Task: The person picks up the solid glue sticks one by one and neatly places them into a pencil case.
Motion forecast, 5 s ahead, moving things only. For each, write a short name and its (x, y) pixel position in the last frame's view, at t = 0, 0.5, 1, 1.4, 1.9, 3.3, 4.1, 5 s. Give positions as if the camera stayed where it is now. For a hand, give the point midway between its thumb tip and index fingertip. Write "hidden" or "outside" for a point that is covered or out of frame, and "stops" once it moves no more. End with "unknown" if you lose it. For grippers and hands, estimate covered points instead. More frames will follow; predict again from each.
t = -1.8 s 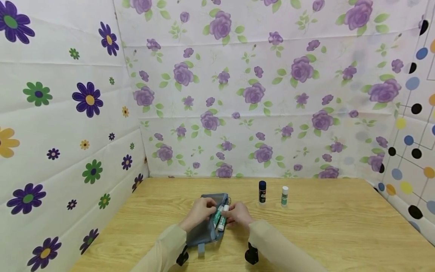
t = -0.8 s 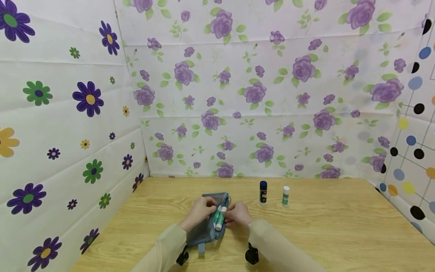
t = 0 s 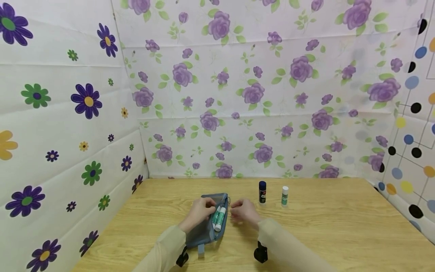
right hand: (228, 206) (239, 203) (253, 199) (262, 194) (275, 188) (286, 180) (281, 184) (280, 189)

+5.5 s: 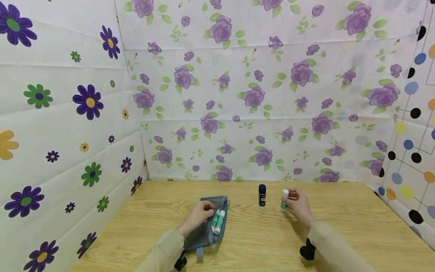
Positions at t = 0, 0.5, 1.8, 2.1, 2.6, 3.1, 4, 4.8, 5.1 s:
green and white glue stick: (285, 199) (284, 199) (278, 198) (274, 198) (268, 198) (261, 199) (252, 200) (245, 201) (242, 202)
right hand: (279, 192) (280, 192) (273, 190) (270, 190) (263, 190) (257, 191) (249, 193) (242, 193) (239, 193)

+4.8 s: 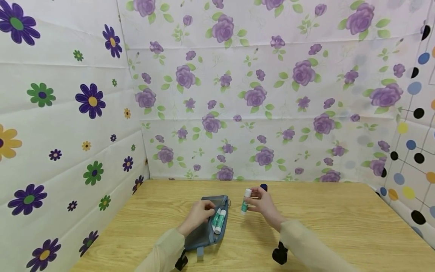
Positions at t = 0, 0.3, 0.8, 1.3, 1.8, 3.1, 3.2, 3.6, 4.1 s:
green and white glue stick: (246, 201) (243, 202) (238, 206) (233, 210) (229, 214) (224, 221) (223, 222) (222, 222) (218, 222)
right hand: (243, 192) (240, 192) (235, 196) (231, 200) (229, 204) (222, 214) (222, 214) (222, 215) (218, 217)

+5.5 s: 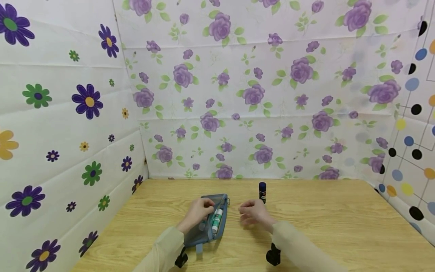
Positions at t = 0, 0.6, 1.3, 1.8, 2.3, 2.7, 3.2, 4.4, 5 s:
dark blue glue stick: (262, 193) (262, 193) (262, 193) (262, 193) (262, 194) (262, 194) (262, 194) (253, 196) (249, 196)
right hand: (237, 206) (251, 203) (263, 193) (262, 189) (259, 188) (258, 187) (257, 189) (251, 188) (248, 188)

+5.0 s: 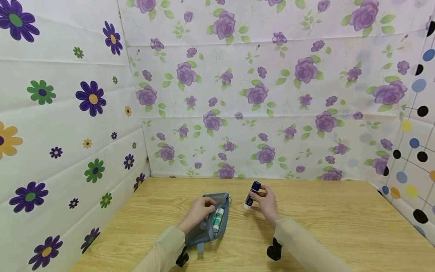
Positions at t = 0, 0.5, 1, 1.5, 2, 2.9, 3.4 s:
dark blue glue stick: (251, 196) (247, 198) (239, 206) (237, 207) (231, 213) (222, 220) (220, 220)
right hand: (250, 188) (245, 190) (238, 197) (236, 198) (230, 203) (220, 214) (220, 216)

